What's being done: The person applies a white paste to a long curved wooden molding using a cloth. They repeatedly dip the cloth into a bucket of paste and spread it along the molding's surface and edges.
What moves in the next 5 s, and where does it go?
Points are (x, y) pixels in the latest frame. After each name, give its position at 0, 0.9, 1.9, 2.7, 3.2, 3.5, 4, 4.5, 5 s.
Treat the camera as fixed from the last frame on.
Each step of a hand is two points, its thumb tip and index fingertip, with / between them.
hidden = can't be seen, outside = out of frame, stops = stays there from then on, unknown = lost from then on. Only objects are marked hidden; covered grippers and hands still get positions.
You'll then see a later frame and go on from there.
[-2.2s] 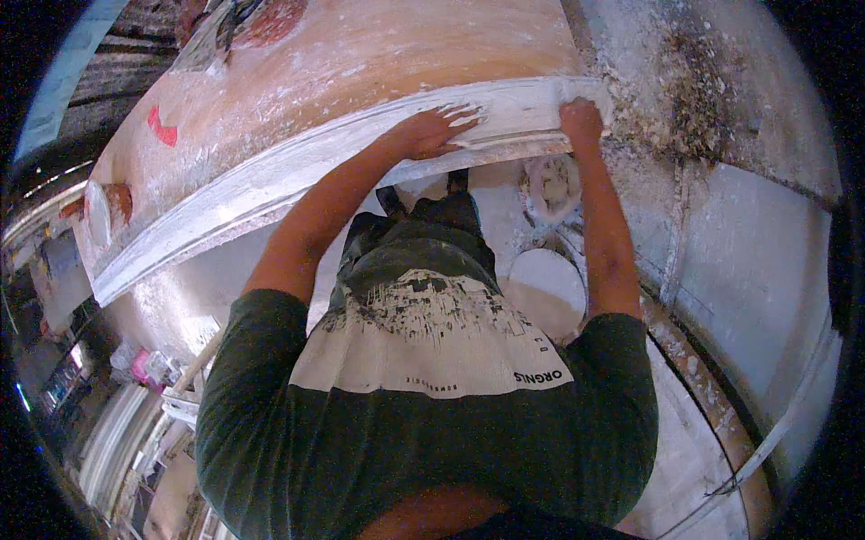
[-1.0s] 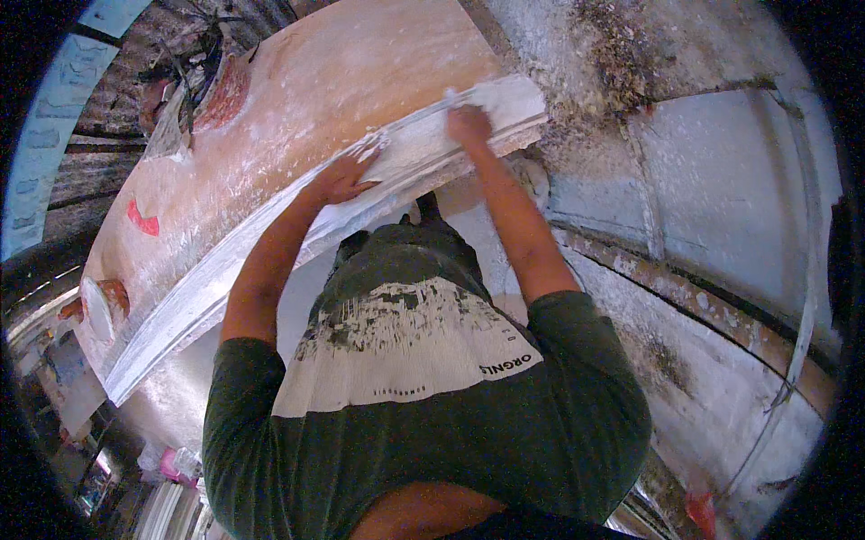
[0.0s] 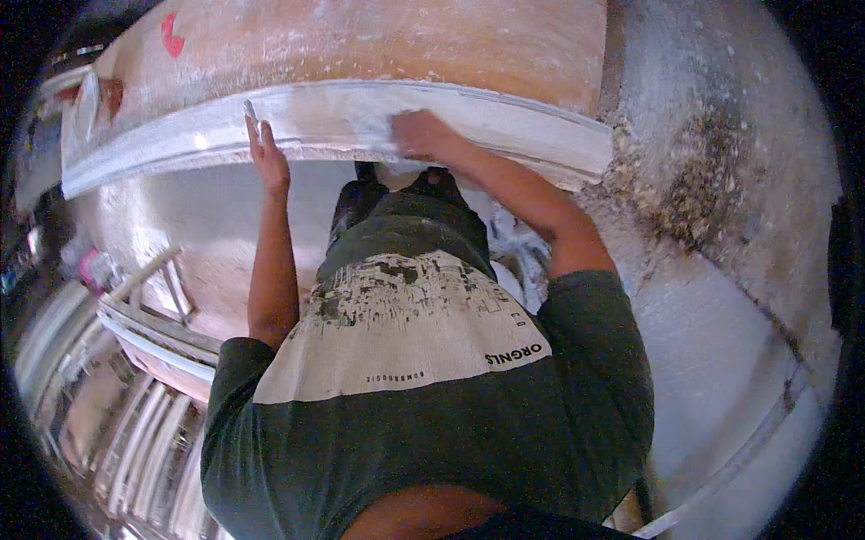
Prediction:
left hand: (269, 122)/(251, 110) (301, 139)/(284, 112) (306, 148)/(331, 132) (475, 150)/(500, 131) (364, 89)/(339, 51) (214, 157)/(200, 129) (142, 245)/(144, 229) (138, 268)/(146, 253) (103, 243)/(112, 229)
right hand: (404, 147)/(409, 137) (480, 162)/(488, 144) (361, 147)/(373, 145) (582, 166)/(592, 165) (345, 121)/(345, 92) (227, 95)/(235, 71) (185, 116)/(180, 97) (170, 143)/(176, 132) (130, 171)/(135, 162)

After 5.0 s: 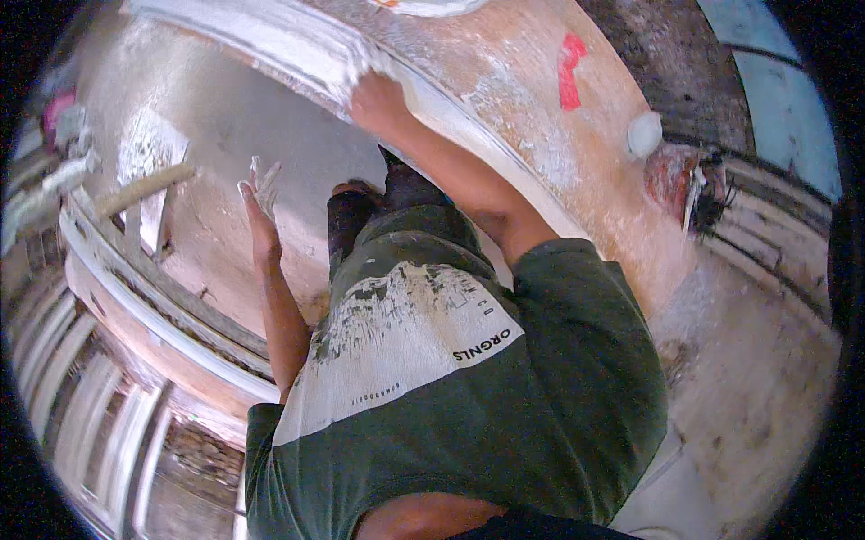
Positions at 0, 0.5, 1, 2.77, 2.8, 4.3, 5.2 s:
left hand: (245, 184)/(258, 162) (238, 68)/(260, 61) (235, 53)/(271, 44) (284, 80)/(297, 75) (273, 86)/(286, 81) (113, 74)/(129, 69) unknown
right hand: (350, 105)/(360, 98) (463, 184)/(482, 176) (361, 65)/(379, 74) (391, 141)/(401, 134) (386, 136)/(395, 129) outside outside

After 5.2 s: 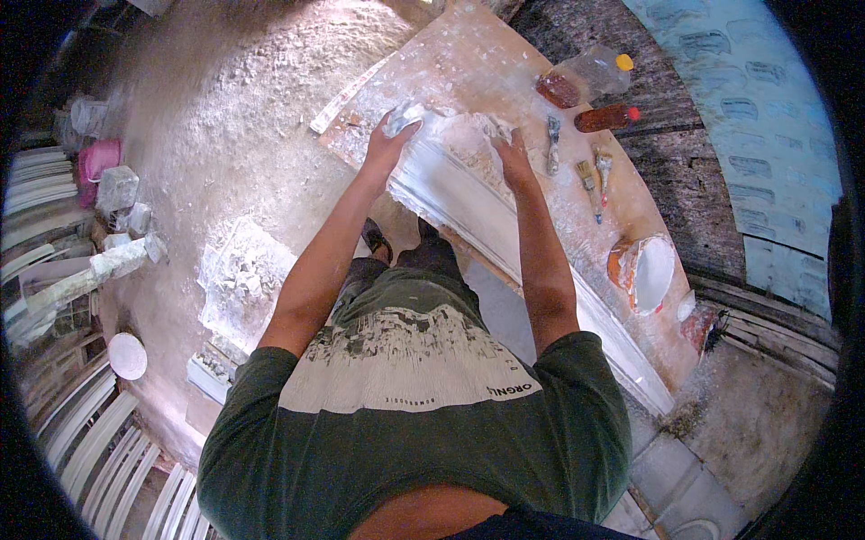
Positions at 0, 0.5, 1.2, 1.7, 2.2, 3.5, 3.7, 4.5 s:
paste-covered white cloth: (453, 128) (465, 123) (467, 99) (454, 106) (457, 91) (416, 109) (422, 105) (438, 113)
left hand: (420, 127)/(404, 115) (444, 113)/(436, 100) (440, 97)/(427, 79) (424, 104)/(411, 90) (417, 98)/(405, 81) (400, 101)/(391, 89) (405, 101)/(396, 89) (421, 102)/(414, 92)
right hand: (488, 135)/(498, 125) (494, 119)/(508, 121) (503, 105)/(525, 100) (479, 109)/(483, 98) (503, 88)/(511, 71) (434, 126)/(445, 107) (433, 127)/(443, 107) (460, 99)/(478, 103)

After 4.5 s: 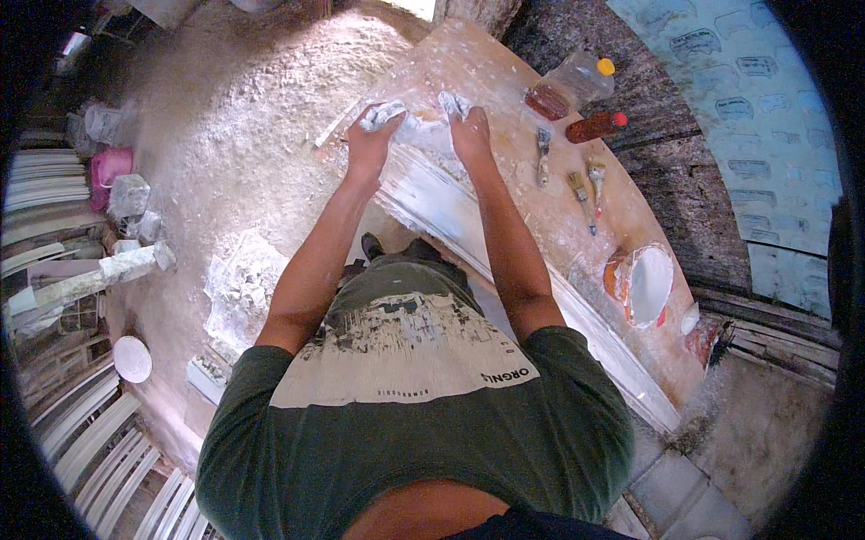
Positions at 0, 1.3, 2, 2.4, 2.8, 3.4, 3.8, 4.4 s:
paste-covered white cloth: (422, 127) (361, 121) (336, 151) (355, 131) (383, 144) (392, 154) (462, 215) (566, 290)
left hand: (402, 117)/(397, 108) (333, 103)/(315, 97) (273, 124)/(293, 116) (322, 139)/(329, 134) (365, 167)/(358, 159) (379, 187)/(381, 187) (445, 240)/(440, 233) (555, 317)/(552, 310)
right hand: (445, 113)/(463, 118) (447, 123)/(464, 106) (379, 162)/(380, 143) (397, 132)/(389, 110) (416, 137)/(427, 130) (419, 153)/(428, 142) (485, 207)/(483, 191) (579, 278)/(583, 263)

